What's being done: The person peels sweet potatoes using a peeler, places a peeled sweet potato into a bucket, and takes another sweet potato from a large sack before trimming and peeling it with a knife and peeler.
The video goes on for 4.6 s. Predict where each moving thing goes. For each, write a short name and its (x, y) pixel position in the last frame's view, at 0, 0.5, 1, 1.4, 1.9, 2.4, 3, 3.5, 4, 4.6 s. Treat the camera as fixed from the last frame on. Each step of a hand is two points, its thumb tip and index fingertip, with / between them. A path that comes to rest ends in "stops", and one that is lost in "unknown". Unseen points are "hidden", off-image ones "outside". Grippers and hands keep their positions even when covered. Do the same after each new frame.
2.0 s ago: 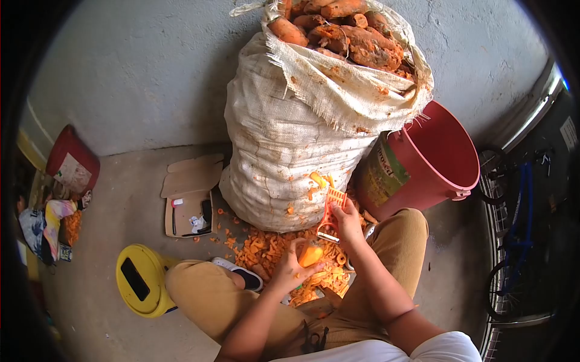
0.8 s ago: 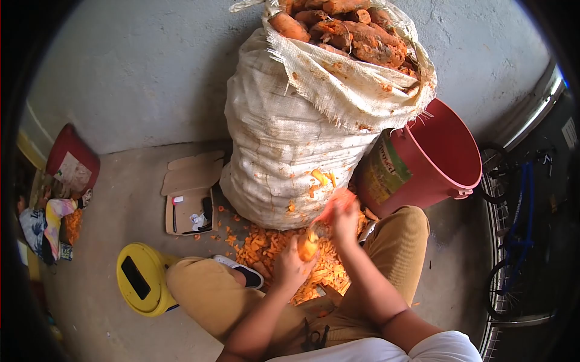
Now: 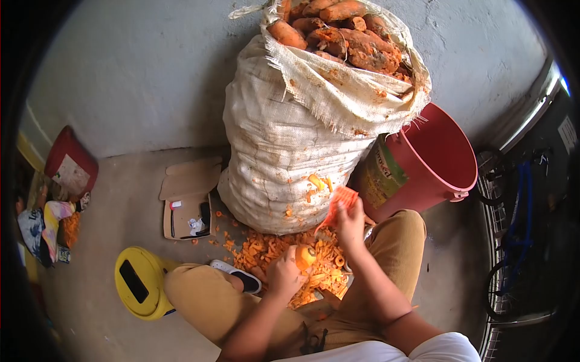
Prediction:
orange plastic peeler: (338, 206) (316, 220) (324, 219) (313, 224) (334, 210) (312, 224) (312, 225) (331, 212) (311, 223) (307, 225)
left hand: (307, 264)/(298, 249) (312, 263)/(298, 250) (308, 257)/(297, 247) (313, 259)/(303, 249) (316, 268)/(309, 256) (316, 267)/(310, 254) (319, 267)/(315, 255) (317, 269)/(310, 257) (312, 257)/(304, 242) (310, 272)/(307, 256)
right hand: (338, 202)/(342, 196) (316, 211)/(318, 209) (328, 207)/(330, 205) (314, 213)/(315, 209) (337, 200)/(336, 196) (312, 211)/(313, 208) (310, 216)/(311, 206) (330, 200)/(332, 199) (313, 210)/(313, 209) (309, 211)/(308, 209)

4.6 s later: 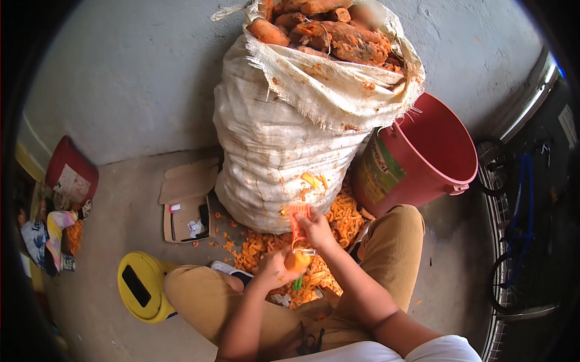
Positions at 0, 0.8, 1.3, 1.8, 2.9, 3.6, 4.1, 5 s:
orange plastic peeler: (300, 225) (314, 219) (312, 219) (335, 199) (318, 210) (364, 184) (358, 185) (311, 218)
peeled sweet potato: (297, 261) (292, 254) (300, 252) (271, 265) (295, 249) (291, 268) (293, 269) (297, 255)
left hand: (304, 273)/(301, 257) (305, 261)/(295, 242) (309, 259)/(299, 247) (287, 276)/(280, 272) (281, 229)/(302, 243) (280, 246)/(301, 271) (285, 248)/(301, 274) (308, 262)/(298, 241)
right hand: (301, 211)/(301, 209) (311, 216)/(318, 199) (312, 209)/(316, 200) (336, 192)/(339, 187) (318, 205)/(328, 191) (362, 182)/(371, 172) (354, 185)/(364, 178) (308, 218)/(312, 200)

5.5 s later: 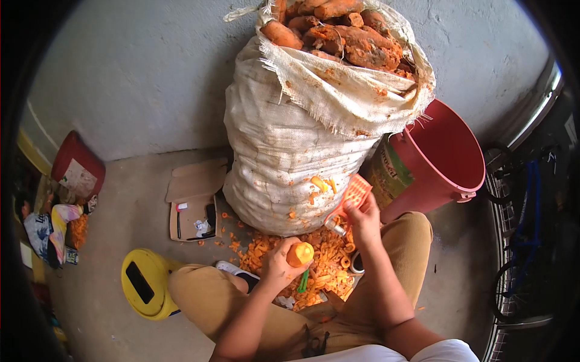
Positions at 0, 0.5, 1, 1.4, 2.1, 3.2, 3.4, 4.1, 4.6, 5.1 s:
orange plastic peeler: (349, 203) (345, 207) (351, 205) (343, 207) (335, 215) (323, 239) (327, 234) (342, 218) (330, 207) (325, 197)
peeled sweet potato: (300, 255) (294, 252) (287, 247) (294, 253) (289, 244) (401, 205) (475, 120) hidden hidden hidden
left hand: (311, 261)/(300, 244) (299, 258)/(289, 242) (300, 251)/(285, 240) (294, 245)/(295, 236) (297, 255)/(278, 224) (395, 221)/(422, 189) (474, 140)/(486, 104) outside outside outside
right hand: (347, 201)/(352, 191) (344, 206)/(354, 199) (346, 207)/(358, 200) (341, 206)/(346, 198) (333, 214)/(331, 206) (321, 240)/(325, 234) (317, 237)/(319, 228) (350, 224)/(348, 224) (338, 212)/(333, 214) (333, 204)/(331, 209)

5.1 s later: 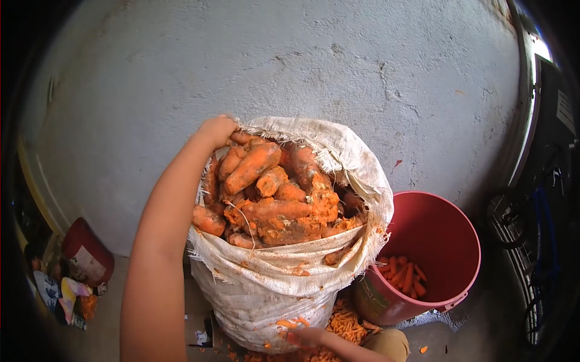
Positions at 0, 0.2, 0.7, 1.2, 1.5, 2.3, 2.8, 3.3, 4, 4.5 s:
orange plastic peeler: (290, 336) (290, 336) (290, 337) (300, 340) (305, 351) outside hidden hidden hidden outside
long unpeeled sweet potato: (243, 138) (244, 136) (214, 123) (181, 244) (220, 281) (220, 336) (236, 331) (244, 331) (249, 331) (241, 340)
left hand: (229, 140)/(233, 133) (233, 140)/(233, 133) (186, 126)/(186, 110) (165, 278)/(178, 279) (205, 306)/(223, 310) (214, 349)/(209, 339) (228, 340)/(221, 330) (235, 343)/(228, 331) (243, 342)/(236, 333) (235, 351)/(229, 338)
right hand: (297, 342)/(296, 345) (297, 342)/(296, 345) (299, 342)/(294, 343) (310, 349)/(307, 344) (312, 358)/(310, 356) outside outside outside outside outside

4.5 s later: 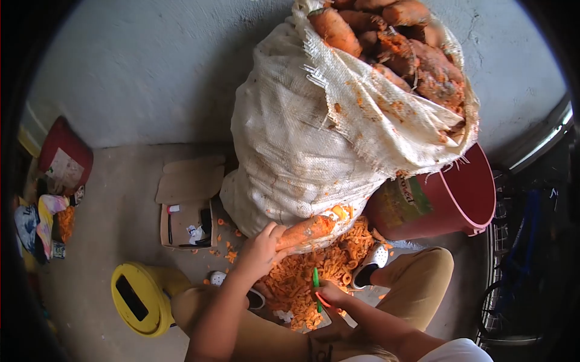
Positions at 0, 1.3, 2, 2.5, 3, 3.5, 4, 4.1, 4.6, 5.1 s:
orange plastic peeler: (326, 303) (336, 280) (334, 273) (333, 264) (335, 262) (331, 258) (337, 254) (338, 255) (341, 255) (345, 256)
long unpeeled sweet potato: (304, 233) (312, 227) (310, 219) (310, 220) (311, 219) (310, 218) (310, 216) (309, 215) (314, 215) (314, 215)
green-handled knife: (316, 282) (324, 244) (321, 235) (321, 228) (320, 225) (320, 224) (322, 222) (322, 222) (329, 222) (329, 220)
left hand: (295, 251)/(283, 231) (301, 245)/(291, 224) (290, 238)/(289, 218) (291, 239)/(290, 218) (290, 237)/(289, 216) (295, 237)/(289, 215) (297, 237)/(287, 213) (297, 236)/(287, 213) (301, 234)/(290, 212) (307, 235)/(299, 220)
right hand: (314, 290)/(313, 292) (316, 261)/(321, 272) (318, 255)/(329, 260) (317, 245)/(329, 249) (317, 242)/(326, 245) (317, 239)/(327, 241) (322, 232)/(330, 235) (323, 233)/(330, 237) (330, 237)/(344, 229) (329, 228)/(341, 225)

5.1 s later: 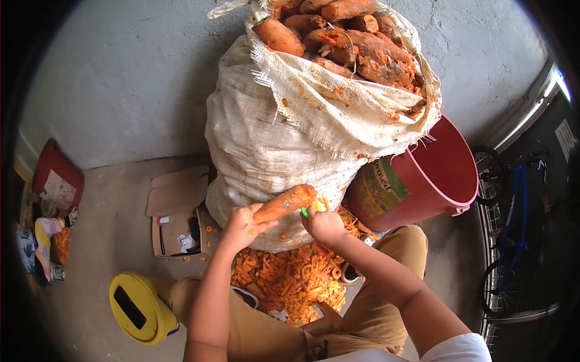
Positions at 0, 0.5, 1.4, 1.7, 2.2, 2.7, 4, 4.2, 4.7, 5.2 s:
orange plastic peeler: (322, 244) (322, 243) (340, 215) (337, 214) (335, 226) (328, 223) (323, 303) (317, 304) (316, 293) (332, 275)
long unpeeled sweet potato: (283, 205) (282, 203) (285, 203) (275, 208) (277, 204) (268, 213) (262, 247) (264, 246) (273, 248) (274, 250)
green-handled knife: (304, 212) (303, 209) (306, 206) (302, 207) (297, 208) (287, 210) (307, 270) (292, 266) (286, 258) (315, 237)
left hand: (277, 223)/(270, 211) (275, 222)/(269, 211) (281, 217)/(273, 222) (269, 211)/(269, 225) (278, 223)/(263, 209) (273, 227)/(262, 216) (250, 235)/(267, 243) (253, 237)/(269, 248) (259, 240)/(272, 251) (260, 242)/(275, 254)
right hand: (303, 218)/(315, 215) (304, 216)/(313, 213) (308, 213)/(316, 205) (303, 214)/(311, 206) (299, 216)/(311, 215) (293, 216)/(309, 217) (303, 278)/(313, 269) (290, 280)/(304, 268) (285, 271)/(302, 262) (307, 245)/(324, 240)

